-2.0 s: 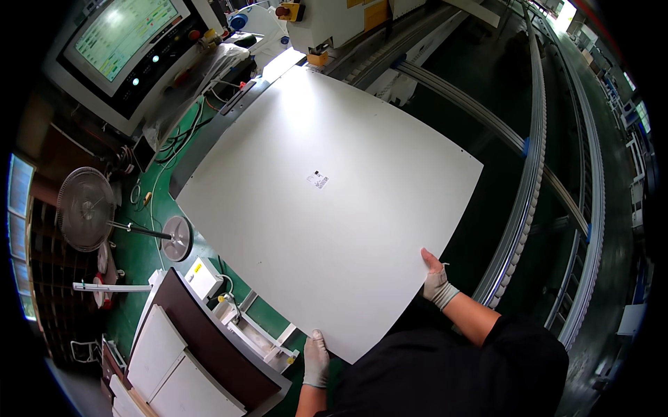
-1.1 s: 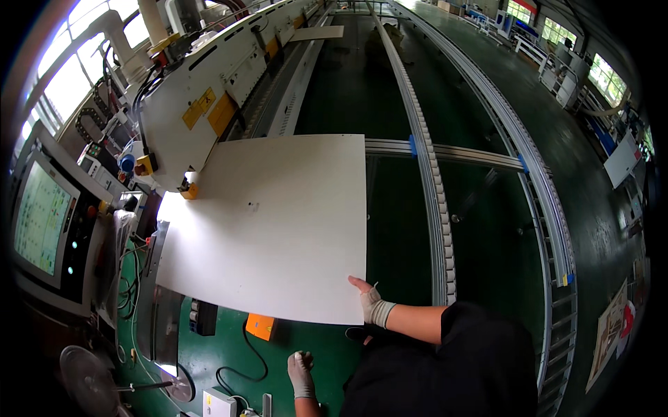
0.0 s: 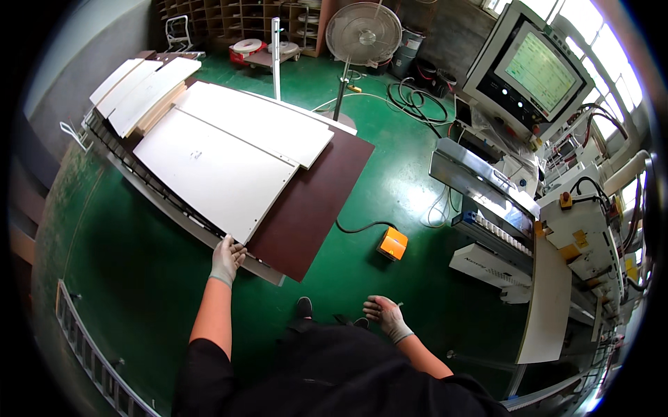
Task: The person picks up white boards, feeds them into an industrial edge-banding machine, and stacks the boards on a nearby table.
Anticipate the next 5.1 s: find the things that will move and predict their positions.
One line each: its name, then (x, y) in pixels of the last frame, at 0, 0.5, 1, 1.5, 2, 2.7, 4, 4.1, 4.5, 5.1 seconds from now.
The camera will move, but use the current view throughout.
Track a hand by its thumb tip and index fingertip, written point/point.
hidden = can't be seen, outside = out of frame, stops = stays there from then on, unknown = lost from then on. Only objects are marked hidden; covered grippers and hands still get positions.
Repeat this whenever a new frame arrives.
long white board with lengthwise groove: (209, 170) (211, 171) (253, 224) (336, 263) (444, 273) (503, 271) (541, 283) (542, 283) (571, 271) (571, 271)
left hand: (227, 234)/(234, 239) (240, 232)/(240, 239) (315, 308)/(314, 312) (266, 285)/(282, 276) (385, 266)/(396, 268) (467, 256)/(463, 263) (517, 245)/(513, 250) (517, 246)/(514, 251) (511, 257)/(508, 252) (338, 200)/(339, 203)
right hand: (378, 297)/(370, 298) (350, 290)/(342, 290) (336, 274)/(331, 275) (430, 293)/(417, 296) (471, 352)/(460, 348) (460, 392)/(452, 383) (485, 393)/(477, 394) (489, 392)/(481, 393) (539, 300)/(537, 299) (497, 234)/(496, 234)

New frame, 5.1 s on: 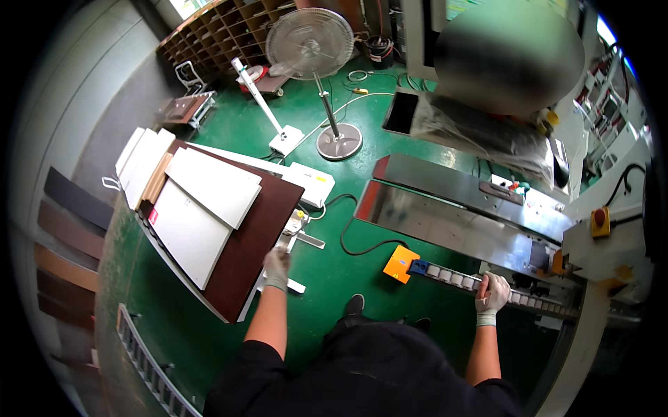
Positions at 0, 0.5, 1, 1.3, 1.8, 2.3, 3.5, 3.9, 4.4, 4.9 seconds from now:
long narrow white board: (212, 183) (213, 183) (225, 216) (239, 236) (298, 242) (422, 314) (500, 335) (532, 338) (567, 352) hidden
left hand: (278, 247)/(285, 248) (240, 220)/(250, 222) (289, 273)/(301, 276) (262, 265)/(274, 259) (264, 243)/(278, 240) (354, 248)/(369, 255) (479, 258)/(471, 273) (510, 268)/(503, 282) (539, 276)/(533, 287) (536, 291)/(531, 288)
right hand: (486, 275)/(487, 274) (458, 268)/(462, 266) (340, 281)/(341, 274) (342, 277)/(342, 277) (478, 328)/(469, 321) outside outside outside outside (505, 377)/(510, 380)

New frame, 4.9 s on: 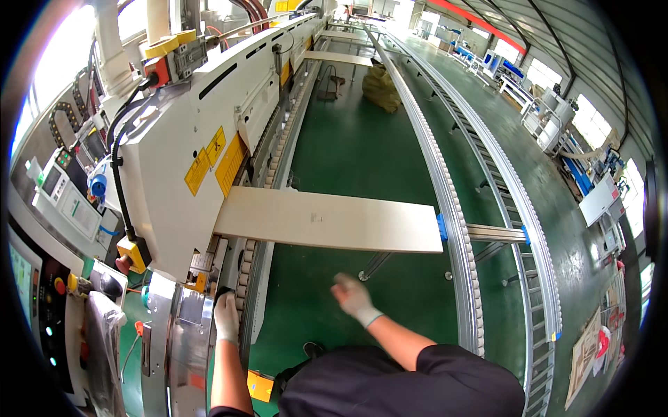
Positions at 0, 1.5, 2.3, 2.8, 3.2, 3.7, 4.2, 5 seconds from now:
right hand: (330, 293)/(333, 280) (320, 397)/(319, 389) outside outside outside outside (396, 415)/(390, 413) outside

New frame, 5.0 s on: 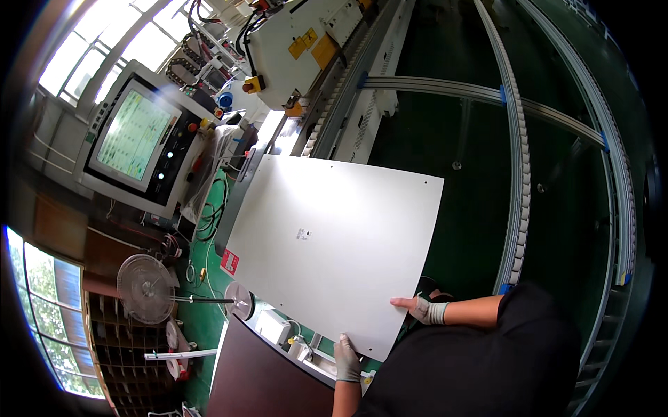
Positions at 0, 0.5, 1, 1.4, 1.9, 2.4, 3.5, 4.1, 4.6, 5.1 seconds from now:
white board with red sticker: (329, 242) (350, 169) (360, 131) (364, 112) (364, 112) hidden hidden hidden hidden hidden
left hand: (342, 333)/(353, 330) (371, 267)/(383, 266) (381, 226)/(388, 230) (388, 343)/(385, 349) (409, 383)/(413, 378) outside outside outside outside outside
right hand: (391, 301)/(389, 306) (430, 214)/(414, 220) (448, 155)/(431, 159) (424, 193)/(419, 198) (372, 362)/(369, 357) (325, 416)/(320, 413) outside (222, 409)/(225, 410) (219, 409)/(222, 410) (252, 411)/(255, 403)

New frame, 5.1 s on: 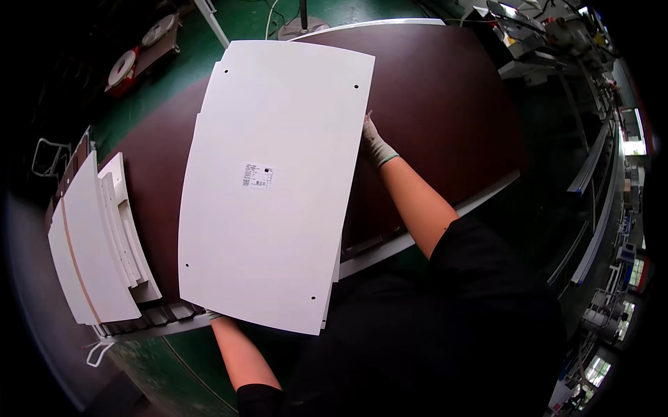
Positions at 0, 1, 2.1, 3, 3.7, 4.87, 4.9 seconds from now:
stack of white boards: (269, 182) (459, 123) (426, 117) stops
small white board with four holes: (269, 179) (472, 122) (538, 106) (558, 79) (538, 43) (547, 43) (548, 43)
left hand: (188, 270)/(198, 257) (336, 136)/(346, 136) (409, 215)/(414, 210) (530, 126)/(524, 121) (517, 78)/(517, 77) (536, 73)/(526, 78) (535, 71)/(524, 76)
right hand: (340, 113)/(331, 111) (494, 120)/(500, 109) (509, 89)/(505, 87) (554, 98)/(547, 96) (538, 70)/(532, 72) (548, 65)/(540, 58) (550, 65)/(541, 58)

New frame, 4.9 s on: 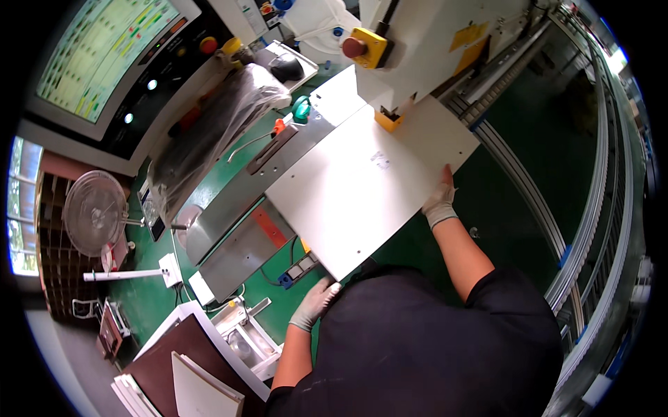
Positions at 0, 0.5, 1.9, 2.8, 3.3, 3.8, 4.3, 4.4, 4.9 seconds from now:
small white board with four holes: (367, 179) (426, 132) hidden hidden (532, 48) (532, 48) (532, 48) hidden hidden
small white board with end groove: (200, 389) (200, 389) (238, 368) (220, 356) (268, 308) (292, 260) (312, 216) (314, 214) (357, 181)
left hand: (339, 284)/(338, 281) (291, 344)/(303, 335) outside/(248, 410) outside/(212, 416) (228, 385)/(233, 377) (254, 344)/(260, 341) (277, 311)/(301, 308) (280, 310)/(303, 306) (267, 279)/(275, 272)
right hand: (442, 164)/(420, 157) (433, 168)/(419, 164) (240, 356)/(241, 348) (299, 292)/(297, 285) (360, 283)/(361, 281) (381, 239)/(384, 237) (334, 248)/(344, 252) (339, 240)/(345, 249) (409, 188)/(393, 186)

